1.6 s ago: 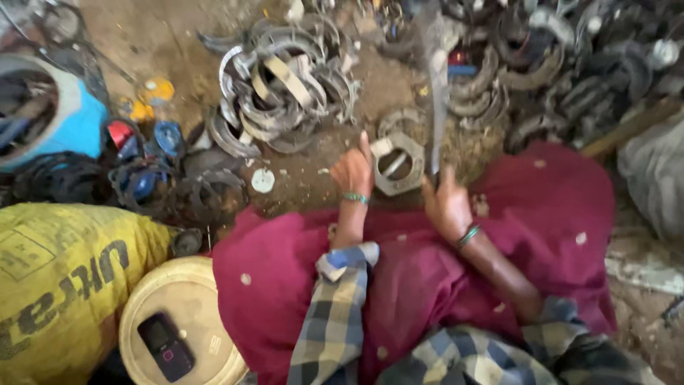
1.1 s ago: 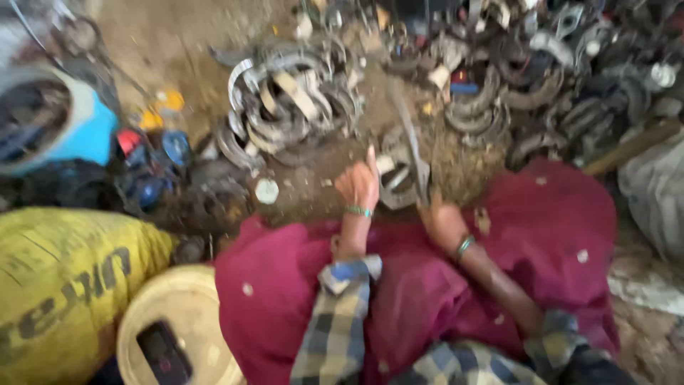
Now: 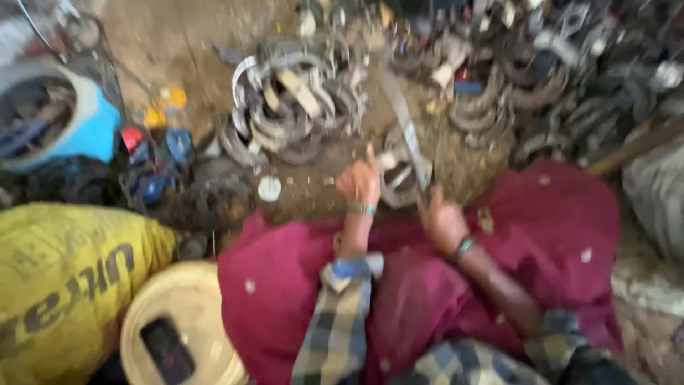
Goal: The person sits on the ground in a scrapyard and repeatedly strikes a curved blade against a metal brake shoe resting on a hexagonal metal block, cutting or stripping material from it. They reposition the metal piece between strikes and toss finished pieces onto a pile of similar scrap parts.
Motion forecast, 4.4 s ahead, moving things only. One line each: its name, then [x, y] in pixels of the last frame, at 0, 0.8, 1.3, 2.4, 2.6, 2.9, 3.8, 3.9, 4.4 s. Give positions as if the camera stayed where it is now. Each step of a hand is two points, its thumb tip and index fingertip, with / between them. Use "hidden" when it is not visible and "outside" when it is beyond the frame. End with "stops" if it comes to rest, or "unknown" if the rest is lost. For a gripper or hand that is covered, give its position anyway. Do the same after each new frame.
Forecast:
curved machete blade: [408, 130] [577, 176] [580, 160] [401, 146] [406, 155] [406, 162] [404, 175] stops
curved metal brake shoe: [383, 163] [382, 165] [384, 166] [371, 166] [369, 173] [365, 177] [376, 176] stops
left hand: [373, 147]/[365, 173] [371, 150]/[367, 175] [374, 151]/[368, 177] [360, 150]/[357, 176] [355, 151]/[354, 170] [351, 152]/[348, 179] [378, 175]/[365, 177] [378, 176]/[370, 176] [387, 178]/[371, 166]
right hand: [421, 205]/[432, 194] [438, 191]/[446, 187] [444, 188]/[455, 181] [412, 205]/[422, 194] [408, 208]/[413, 205] [402, 209]/[407, 209] [400, 226]/[409, 222] stops

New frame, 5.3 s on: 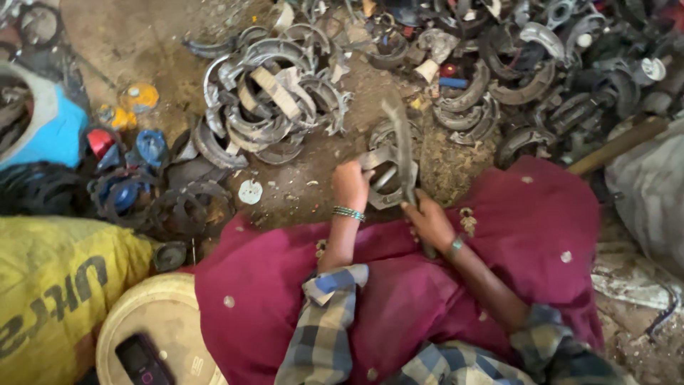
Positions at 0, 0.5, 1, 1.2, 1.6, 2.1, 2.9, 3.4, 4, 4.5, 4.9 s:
curved machete blade: [405, 155] [402, 153] [438, 126] [426, 119] [404, 151] [450, 109] [418, 123] [409, 150] [422, 137] [410, 153] [502, 105]
curved metal brake shoe: [371, 160] [377, 160] [381, 158] [382, 156] [381, 157] [382, 158] [378, 157] [377, 158] [384, 157] stops
left hand: [373, 171]/[361, 169] [376, 163]/[372, 167] [373, 163]/[371, 168] [372, 161]/[372, 166] [378, 164]/[373, 168] [379, 166]/[372, 170] [365, 164]/[366, 168] [375, 164]/[370, 168] [380, 165]/[377, 169] [376, 164]/[375, 167] [373, 169]/[375, 174]
right hand: [407, 201]/[409, 195] [423, 203]/[438, 186] [435, 190]/[448, 188] [435, 190]/[448, 178] [432, 206]/[443, 191] [443, 189]/[464, 183] [429, 197]/[443, 176] [429, 203]/[440, 187] [433, 197]/[452, 179] [428, 204]/[445, 184] [434, 185]/[453, 177]

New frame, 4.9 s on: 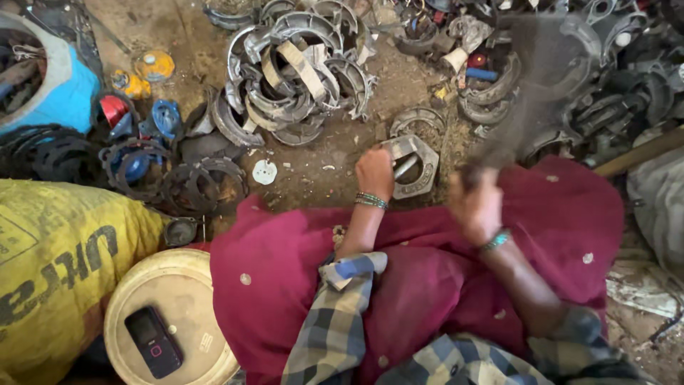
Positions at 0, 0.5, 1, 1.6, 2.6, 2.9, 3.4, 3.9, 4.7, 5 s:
curved machete blade: [526, 102] [574, 117] [527, 92] [515, 88] [453, 104] [488, 104] [580, 103] [527, 87] [438, 112] [505, 87]

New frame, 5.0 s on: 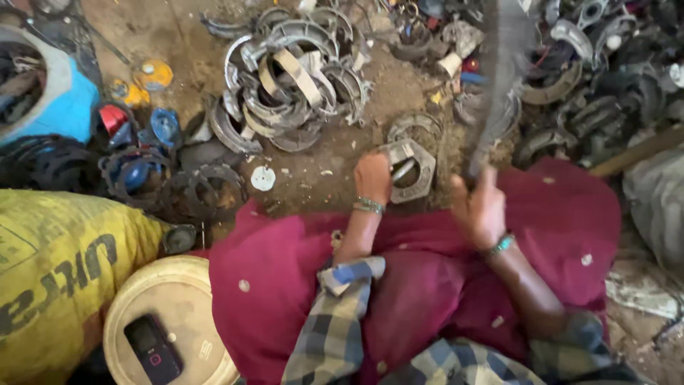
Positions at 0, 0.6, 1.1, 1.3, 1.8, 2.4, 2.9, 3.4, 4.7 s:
curved machete blade: [500, 91] [554, 99] [494, 89] [539, 105] [577, 86] [423, 142] [417, 145] [415, 145] [450, 113]
curved metal brake shoe: [394, 153] [394, 155] [394, 155] [394, 154] [396, 153] [389, 153] [371, 138] [369, 148] [381, 157]
left hand: [387, 165]/[385, 169] [383, 163]/[384, 165] [382, 164]/[383, 166] [384, 164]/[385, 167] [389, 165]/[387, 168] [389, 169]/[378, 162] [376, 142]/[361, 138] [362, 139]/[356, 153] [367, 137]/[365, 164]
right hand: [450, 183]/[466, 175] [461, 182]/[473, 176] [451, 179]/[465, 173] [454, 177]/[473, 178] [457, 184]/[469, 174] [429, 195]/[438, 191] [421, 197]/[429, 198] [420, 200]/[427, 194] [428, 199]/[445, 181]

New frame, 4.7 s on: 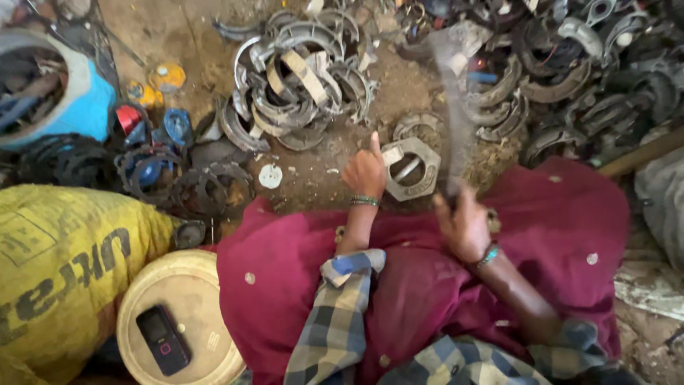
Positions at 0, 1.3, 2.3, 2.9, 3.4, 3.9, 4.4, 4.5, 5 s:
curved machete blade: [457, 112] [470, 116] [590, 147] [610, 186] [566, 112] [467, 86] [447, 100] [545, 97] [507, 93]
right hand: [435, 198]/[452, 180] [437, 191]/[454, 188] [452, 185]/[461, 179] [462, 186]/[471, 175] [439, 184]/[455, 171] [432, 188]/[446, 180] [429, 189]/[444, 180] [439, 185]/[450, 179] [439, 185]/[450, 181]

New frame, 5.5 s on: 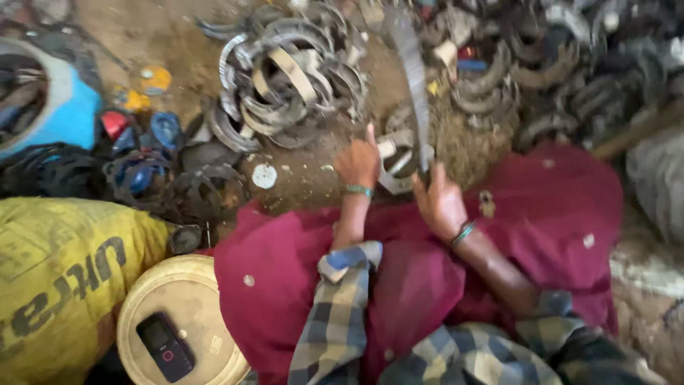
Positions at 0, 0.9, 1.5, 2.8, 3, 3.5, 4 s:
curved machete blade: [418, 94] [394, 103] [394, 127] [482, 81] [470, 97] [516, 96] [545, 101]
right hand: [417, 183]/[429, 172] [417, 187]/[432, 174] [414, 191]/[423, 178] [422, 176]/[438, 166] [419, 180]/[435, 177] [416, 181]/[423, 174] [426, 172]/[441, 166]

